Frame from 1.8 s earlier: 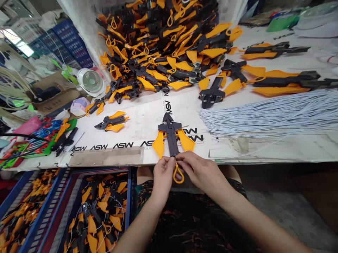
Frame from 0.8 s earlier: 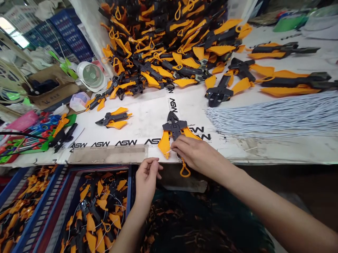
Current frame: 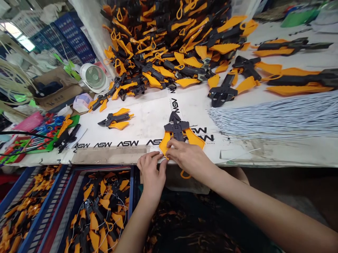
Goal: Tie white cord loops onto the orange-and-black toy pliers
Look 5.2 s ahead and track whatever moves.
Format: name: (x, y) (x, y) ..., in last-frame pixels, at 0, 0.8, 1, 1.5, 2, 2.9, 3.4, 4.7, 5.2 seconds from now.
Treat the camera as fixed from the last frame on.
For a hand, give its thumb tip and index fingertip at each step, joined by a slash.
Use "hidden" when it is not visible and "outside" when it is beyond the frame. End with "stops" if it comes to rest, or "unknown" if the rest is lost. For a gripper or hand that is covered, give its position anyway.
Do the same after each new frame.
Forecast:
white cord: (164, 156) (141, 165) (149, 169) (159, 168) (164, 166) (172, 166) (166, 170) (162, 176) (200, 158)
left hand: (164, 159)/(164, 155) (130, 172)/(130, 177) (144, 177)/(145, 182) (158, 172)/(162, 168) (161, 170)/(166, 169) (170, 169)/(170, 172) (163, 171)/(167, 175) (154, 176)/(159, 178) (173, 177)/(171, 164)
right hand: (170, 154)/(169, 156) (171, 155)/(164, 144) (159, 169)/(152, 160) (161, 169)/(161, 173) (163, 168)/(165, 172) (172, 171)/(174, 173) (167, 171)/(170, 176) (168, 173)/(171, 178) (230, 152)/(223, 150)

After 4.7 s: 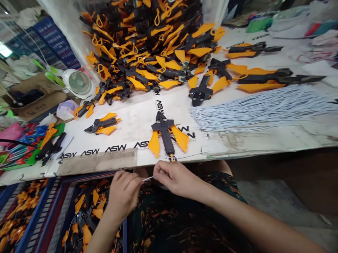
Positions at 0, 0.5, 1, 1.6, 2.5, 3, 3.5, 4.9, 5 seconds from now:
white cord: (148, 179) (183, 157) (209, 144) (170, 175) (185, 156) (185, 154) (196, 144) (176, 161) (173, 160)
left hand: (140, 180)/(146, 181) (158, 179)/(156, 166) (182, 161)/(182, 152) (183, 150)/(183, 158) (176, 145)/(175, 147) (181, 145)/(177, 149) (183, 149)/(184, 142) (173, 159)/(173, 169) (169, 158)/(172, 166)
right hand: (153, 175)/(156, 180) (207, 149)/(202, 148) (241, 136)/(236, 137) (179, 172)/(172, 174) (210, 161)/(199, 158) (208, 155)/(198, 152) (213, 138)/(211, 141) (179, 163)/(177, 166) (177, 162)/(176, 164)

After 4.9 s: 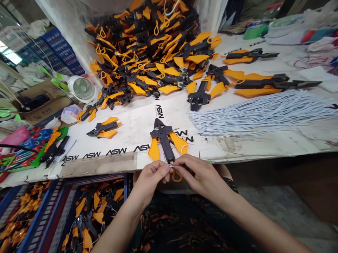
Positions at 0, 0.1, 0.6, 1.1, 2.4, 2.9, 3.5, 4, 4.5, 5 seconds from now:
orange-and-black toy pliers: (164, 141) (164, 141) (164, 141) (164, 141) (164, 141) (164, 141) (164, 141) (157, 144) hidden hidden
orange-and-black toy pliers: (105, 129) (105, 129) (105, 129) (105, 129) (105, 129) (105, 129) (105, 129) (105, 129) (105, 129) (115, 128)
white cord: (173, 164) (171, 164) (175, 164) (173, 169) (170, 173) (173, 171) (171, 171) (169, 163) hidden hidden
left hand: (170, 162)/(171, 172) (166, 161)/(170, 169) (171, 170)/(176, 168) (172, 167)/(171, 176) (164, 175)/(168, 177) (169, 175)/(172, 171) (160, 169)/(162, 168) (156, 159)/(150, 145) (77, 206)/(74, 204) (122, 126)/(120, 125)
right hand: (176, 166)/(174, 169) (174, 166)/(173, 167) (174, 166)/(175, 171) (178, 170)/(173, 174) (168, 174)/(170, 178) (175, 170)/(178, 175) (188, 170)/(184, 166) (208, 133)/(207, 133) (209, 131)/(209, 133) (214, 131)/(215, 130)

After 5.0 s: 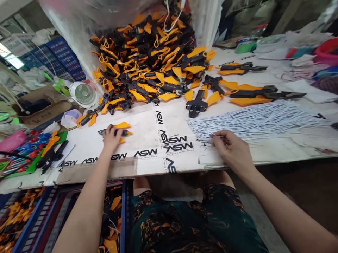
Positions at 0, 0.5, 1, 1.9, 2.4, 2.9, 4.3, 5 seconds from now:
orange-and-black toy pliers: (116, 133) (160, 155) (156, 152) (162, 151) stops
white cord: (222, 137) (176, 169) (177, 173) (209, 178) (209, 179) (170, 178) (197, 205) (156, 176)
left hand: (123, 131)/(121, 130) (163, 165)/(164, 153) (168, 178)/(165, 176) (169, 182)/(170, 185) (171, 182)/(170, 185) (171, 178)/(170, 179) (155, 178)/(154, 177) (157, 176)/(157, 178)
right hand: (213, 137)/(214, 136) (183, 169)/(177, 170) (183, 174)/(180, 175) (174, 177)/(171, 179) (174, 178)/(171, 180) (175, 176)/(171, 176) (163, 170)/(164, 173) (158, 173)/(159, 176)

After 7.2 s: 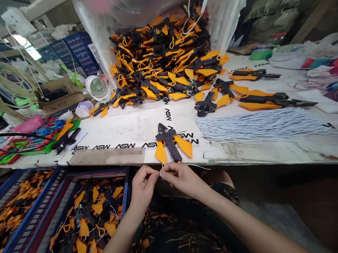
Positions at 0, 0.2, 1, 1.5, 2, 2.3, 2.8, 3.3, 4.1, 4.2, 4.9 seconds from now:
white cord: (161, 172) (162, 171) (160, 170) (159, 172) (161, 169) (172, 165) (192, 161) (196, 158) (172, 176) (172, 175) (196, 163)
left hand: (158, 171)/(157, 176) (159, 171)/(160, 174) (156, 172)/(158, 174) (156, 172)/(156, 176) (156, 172)/(161, 169) (150, 176)/(155, 179) (195, 174)/(192, 154) (179, 159)/(184, 150) (178, 148)/(179, 151) (179, 148)/(179, 153) (184, 150)/(187, 154)
right hand: (160, 174)/(161, 178) (160, 174)/(162, 177) (160, 171)/(161, 175) (158, 173)/(162, 178) (160, 170)/(163, 174) (166, 175)/(167, 180) (198, 161)/(193, 161) (208, 159)/(202, 157) (184, 179)/(169, 170) (189, 178)/(175, 170) (217, 146)/(215, 148)

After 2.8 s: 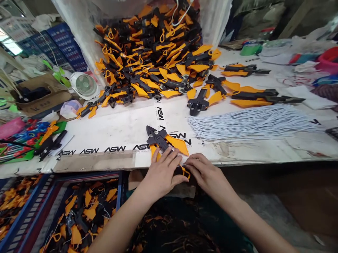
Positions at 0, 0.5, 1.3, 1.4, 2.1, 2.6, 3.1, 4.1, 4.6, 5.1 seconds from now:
white cord: (184, 165) (187, 164) (163, 184) (162, 183) (188, 168) (184, 155) (166, 164) (168, 173) stops
left hand: (186, 180)/(184, 159) (170, 165)/(175, 154) (169, 151)/(170, 155) (171, 152)/(170, 157) (175, 154)/(178, 157) (176, 160)/(183, 152) (163, 165)/(167, 171) (167, 172)/(164, 181) (169, 174)/(169, 176) (165, 176)/(167, 180)
right hand: (190, 165)/(185, 165) (200, 165)/(193, 162) (175, 187)/(159, 178) (181, 185)/(166, 177) (209, 149)/(207, 150) (188, 156)/(185, 158) (169, 166)/(168, 169) (171, 174)/(167, 179) (169, 174)/(172, 180) (171, 176)/(172, 182)

